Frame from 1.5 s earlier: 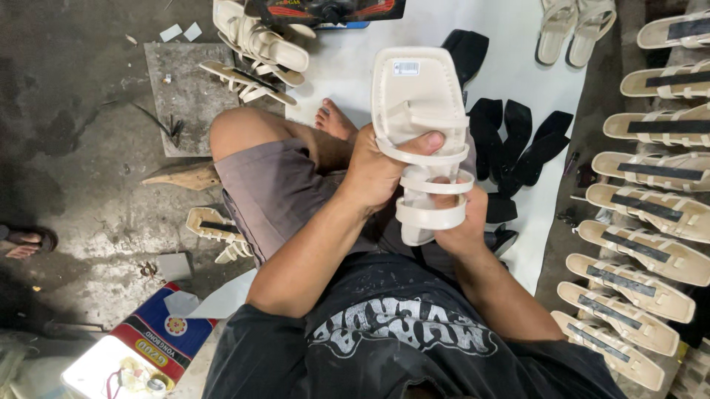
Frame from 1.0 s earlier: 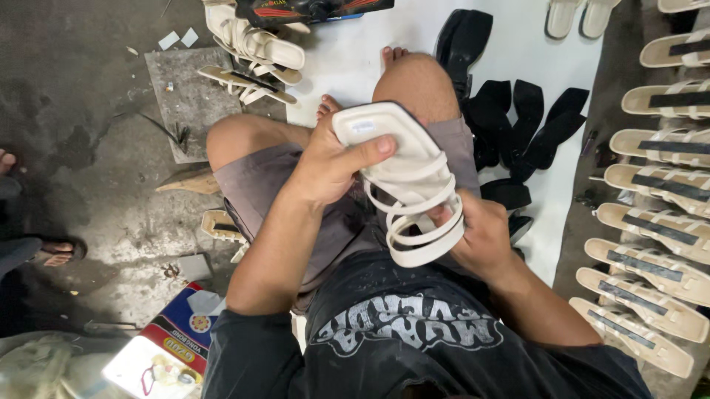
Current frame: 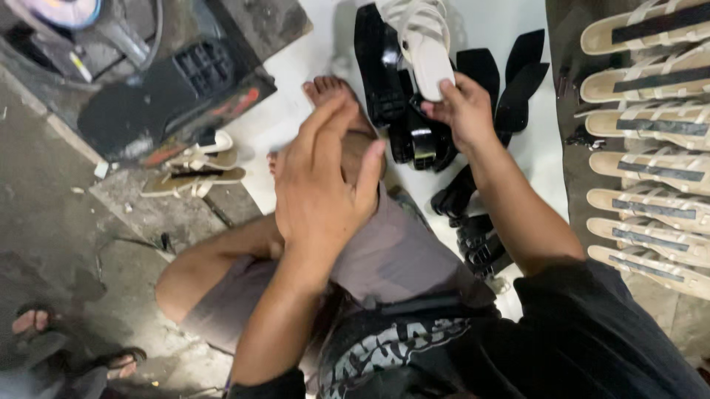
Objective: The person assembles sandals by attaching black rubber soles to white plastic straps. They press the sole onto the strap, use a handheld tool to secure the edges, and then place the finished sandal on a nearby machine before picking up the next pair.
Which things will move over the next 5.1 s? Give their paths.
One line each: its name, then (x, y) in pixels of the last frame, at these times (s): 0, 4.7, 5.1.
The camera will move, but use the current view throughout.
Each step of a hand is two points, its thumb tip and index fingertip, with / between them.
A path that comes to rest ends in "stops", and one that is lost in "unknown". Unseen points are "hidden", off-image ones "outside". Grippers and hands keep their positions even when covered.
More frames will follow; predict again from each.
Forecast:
right hand: (441, 75)/(433, 76) (299, 138)/(318, 99) unknown

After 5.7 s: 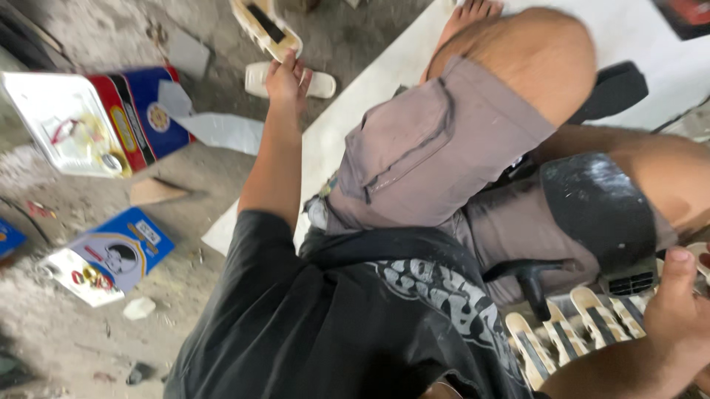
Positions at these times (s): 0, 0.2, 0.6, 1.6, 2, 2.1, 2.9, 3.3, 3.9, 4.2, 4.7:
white strappy sandal upper: (266, 24) outside hidden hidden outside outside outside (548, 226) (533, 253) (543, 261) (547, 289)
black rubber sole: (601, 216) (601, 216) (601, 216) (601, 216) (601, 216) (601, 216) (601, 216) (601, 216) (685, 347) (682, 355) (518, 290)
left hand: (294, 39)/(291, 40) (299, 15)/outside (688, 48)/outside outside outside outside outside (621, 166)/(646, 131) (569, 210)/(601, 172) (575, 219)/(609, 187) (581, 245)/(622, 228)
right hand: (678, 272)/(676, 263) (672, 263)/(665, 254) (642, 216)/(664, 195) outside outside unknown

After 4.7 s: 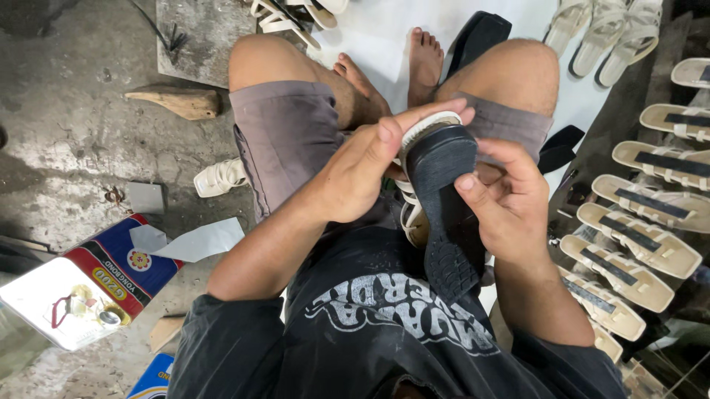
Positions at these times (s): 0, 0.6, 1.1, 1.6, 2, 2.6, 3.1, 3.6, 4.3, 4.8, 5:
white strappy sandal upper: (413, 183) (409, 196) (409, 196) (473, 121) (465, 153) (479, 126) (471, 161) (459, 195) (470, 190) (463, 175) (457, 137)
black rubber sole: (446, 211) (442, 202) (438, 203) (488, 160) (476, 185) (489, 155) (485, 185) (488, 220) (466, 215) (443, 196) (427, 179)
left hand: (381, 126)/(450, 106) (449, 171)/(456, 111) (433, 150)/(445, 107) (396, 186)/(385, 133) (444, 214)/(422, 172) (448, 202)/(429, 170) (454, 190)/(443, 170) (465, 234)/(473, 194) (446, 216)/(454, 194) (479, 189)/(464, 170) (458, 145)/(441, 134)
right hand: (464, 181)/(476, 146) (457, 182)/(466, 146) (452, 202)/(468, 150) (554, 161)/(569, 146) (511, 170)/(521, 153) (542, 132)/(552, 118) (534, 168)/(535, 154) (507, 227)/(518, 211) (519, 203)/(528, 190) (491, 191)/(505, 178) (471, 190)/(486, 175)

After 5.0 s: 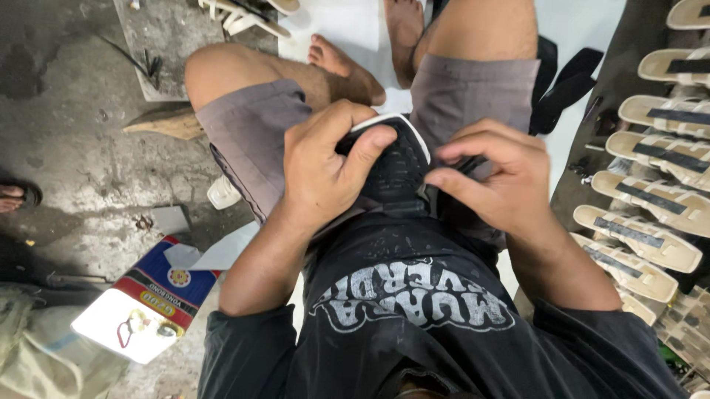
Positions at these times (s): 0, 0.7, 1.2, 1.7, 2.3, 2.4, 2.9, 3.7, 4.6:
white strappy sandal upper: (394, 122) (377, 189) (384, 149) (400, 151) (405, 148) (403, 144) (322, 150) (459, 203) (500, 114)
black rubber sole: (390, 166) (381, 152) (384, 135) (401, 133) (410, 131) (415, 132) (389, 124) (457, 135) (475, 126)
left hand: (395, 131)/(379, 122) (271, 123)/(268, 88) (442, 158)/(430, 141) (445, 153)/(425, 141) (445, 149)/(425, 137) (444, 148)/(423, 135) (445, 139)/(452, 95) (454, 223)/(452, 148) (457, 226)/(442, 186)
right hand: (432, 170)/(446, 150) (465, 198)/(474, 144) (454, 160)/(466, 118) (472, 155)/(471, 122) (494, 148)/(480, 114) (495, 144)/(483, 112) outside (470, 199)/(500, 142) (466, 227)/(459, 181)

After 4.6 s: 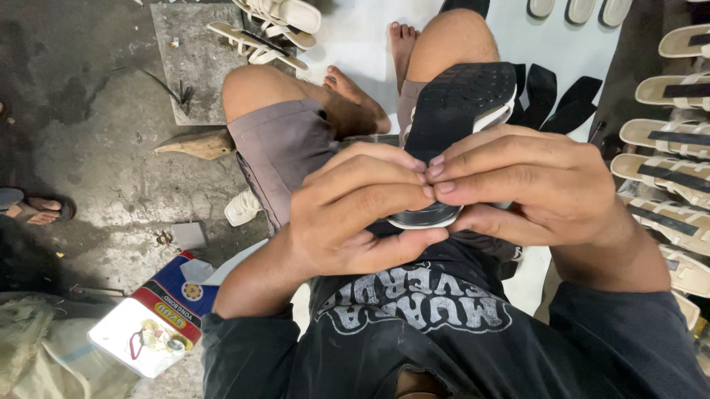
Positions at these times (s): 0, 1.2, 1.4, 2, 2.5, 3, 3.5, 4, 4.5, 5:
white strappy sandal upper: (477, 127) (416, 166) (402, 84) (387, 83) (356, 135) (373, 166) (371, 140) (411, 172) (410, 181) (415, 185)
black rubber sole: (455, 139) (423, 119) (340, 92) hidden hidden hidden (384, 139) (427, 172) (428, 185) (431, 189)
black T-shaped hand tool: (453, 220) (453, 220) (453, 220) (453, 220) (453, 220) (453, 220) (453, 220) (525, 206) (491, 238) (492, 230)
left hand: (443, 231)/(425, 191) (384, 172)/(372, 156) (311, 131)/(317, 106) (346, 145)/(346, 114) (351, 123)/(359, 115) (343, 125)/(352, 122) (400, 177)/(335, 86) (407, 241)/(406, 118) (417, 235)/(396, 126) (418, 241)/(403, 134)
right hand: (451, 231)/(441, 188) (404, 169)/(410, 147) (422, 203)/(434, 175) (408, 127)/(406, 98) (384, 158)/(378, 155) (410, 200)/(406, 194) (412, 227)/(415, 178) (485, 210)/(496, 180) (453, 250)/(451, 235) (449, 248)/(448, 236)

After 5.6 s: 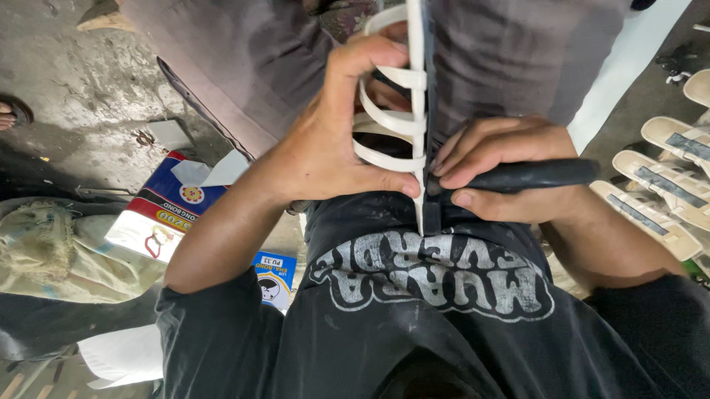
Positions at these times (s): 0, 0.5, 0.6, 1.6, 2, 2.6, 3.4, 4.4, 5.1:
white strappy sandal upper: (405, 111) (399, 106) (402, 109) (374, 111) (371, 122) (381, 125) (392, 133) (403, 94) (407, 127)
black rubber sole: (432, 116) (426, 109) (430, 109) (400, 109) (395, 115) (407, 125) (421, 126) (430, 86) (438, 92)
black T-shaped hand tool: (516, 175) (516, 167) (519, 161) (503, 162) (518, 165) (536, 154) (575, 177) (587, 140) (651, 155)
left hand: (415, 192)/(387, 63) (411, 161)/(382, 70) (413, 161)/(384, 73) (401, 177)/outside (392, 167)/outside (397, 181)/outside (418, 171)/outside (420, 154)/outside (426, 125)/(426, 64)
right hand: (449, 198)/(447, 180) (451, 185)/(451, 168) (450, 185)/(450, 168) (438, 191)/(434, 176) (448, 188)/(446, 170) (450, 177)/(448, 158) (462, 193)/(464, 174) (473, 158)/(474, 141) (497, 150)/(504, 123)

